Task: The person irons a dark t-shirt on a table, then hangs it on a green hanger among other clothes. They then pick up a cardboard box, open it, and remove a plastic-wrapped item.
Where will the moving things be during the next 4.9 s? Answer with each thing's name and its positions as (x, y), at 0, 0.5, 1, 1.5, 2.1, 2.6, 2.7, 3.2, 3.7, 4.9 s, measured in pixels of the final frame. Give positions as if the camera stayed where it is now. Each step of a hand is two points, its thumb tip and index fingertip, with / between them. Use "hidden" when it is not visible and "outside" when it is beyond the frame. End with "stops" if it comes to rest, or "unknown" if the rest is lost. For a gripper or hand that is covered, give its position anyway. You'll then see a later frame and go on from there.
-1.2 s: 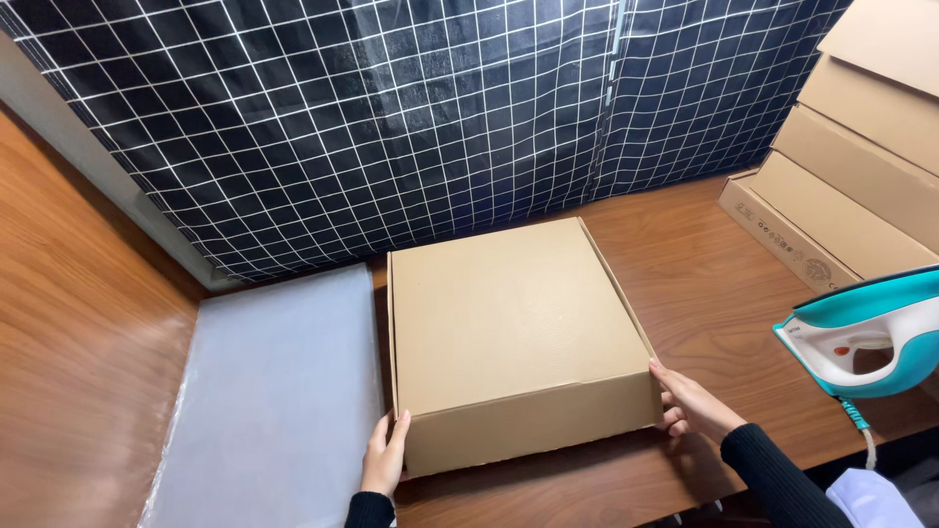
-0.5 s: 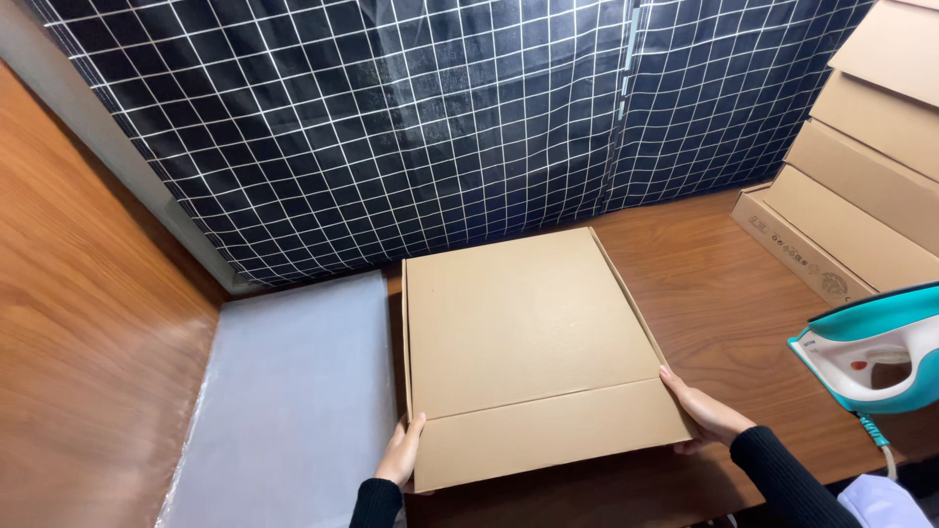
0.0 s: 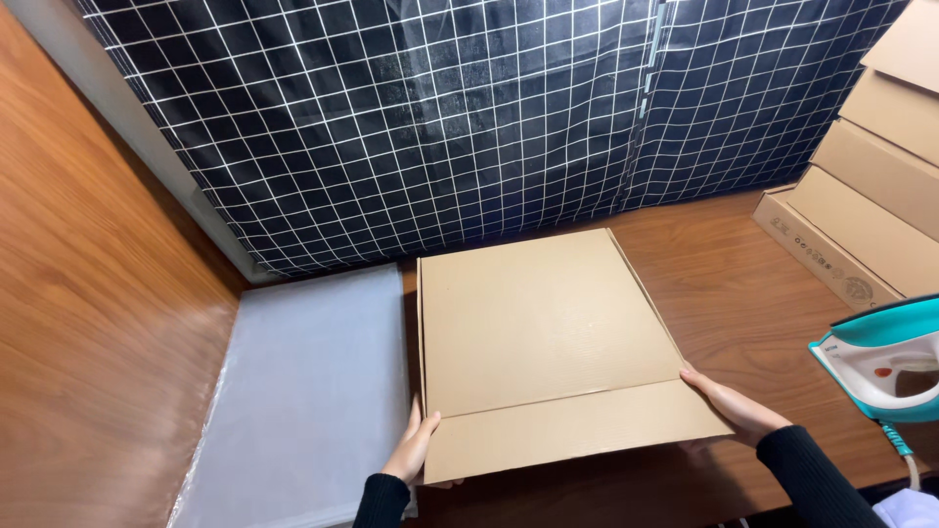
brown cardboard box with hinged lid: (549, 356) (541, 350) (539, 348) (523, 259) (515, 224) (510, 242) (518, 256) stops
left hand: (435, 412)/(414, 396) (375, 374)/(434, 380) (339, 325)/(369, 317) (349, 197)/(366, 177) (388, 157)/(397, 158) (409, 203)/(404, 207) (414, 217)/(397, 210) (458, 308)/(431, 295) (470, 337)/(439, 323) (460, 337)/(435, 331)
right hand: (679, 374)/(661, 383) (730, 319)/(672, 362) (700, 285)/(697, 303) (668, 156)/(659, 194) (614, 136)/(608, 164) (605, 181)/(609, 173) (612, 185)/(619, 171) (596, 281)/(603, 268) (587, 309)/(605, 292) (592, 297)/(603, 311)

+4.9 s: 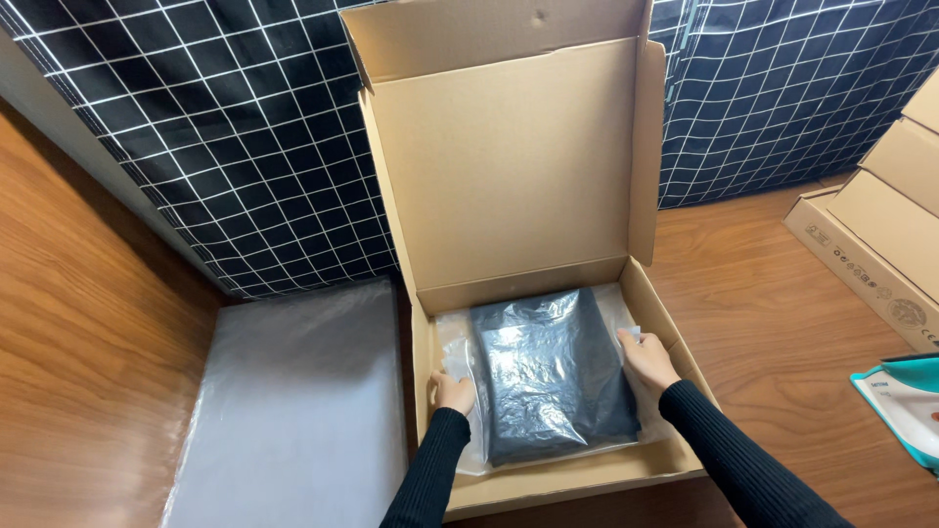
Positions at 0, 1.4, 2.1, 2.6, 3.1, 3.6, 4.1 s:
dark folded garment in clear plastic bag: (552, 375) (362, 399) (292, 424) (288, 426) stops
left hand: (464, 383)/(434, 372) (190, 464)/(195, 449) (127, 440)/(141, 428) (119, 430)/(114, 410) (260, 387)/(271, 366) (415, 339)/(395, 311) (447, 315)/(414, 278)
right hand: (618, 333)/(628, 346) (442, 376)/(450, 404) (250, 402)/(289, 401) (273, 397)/(313, 379) (401, 355)/(405, 332) (628, 293)/(625, 268) (642, 276)/(668, 238)

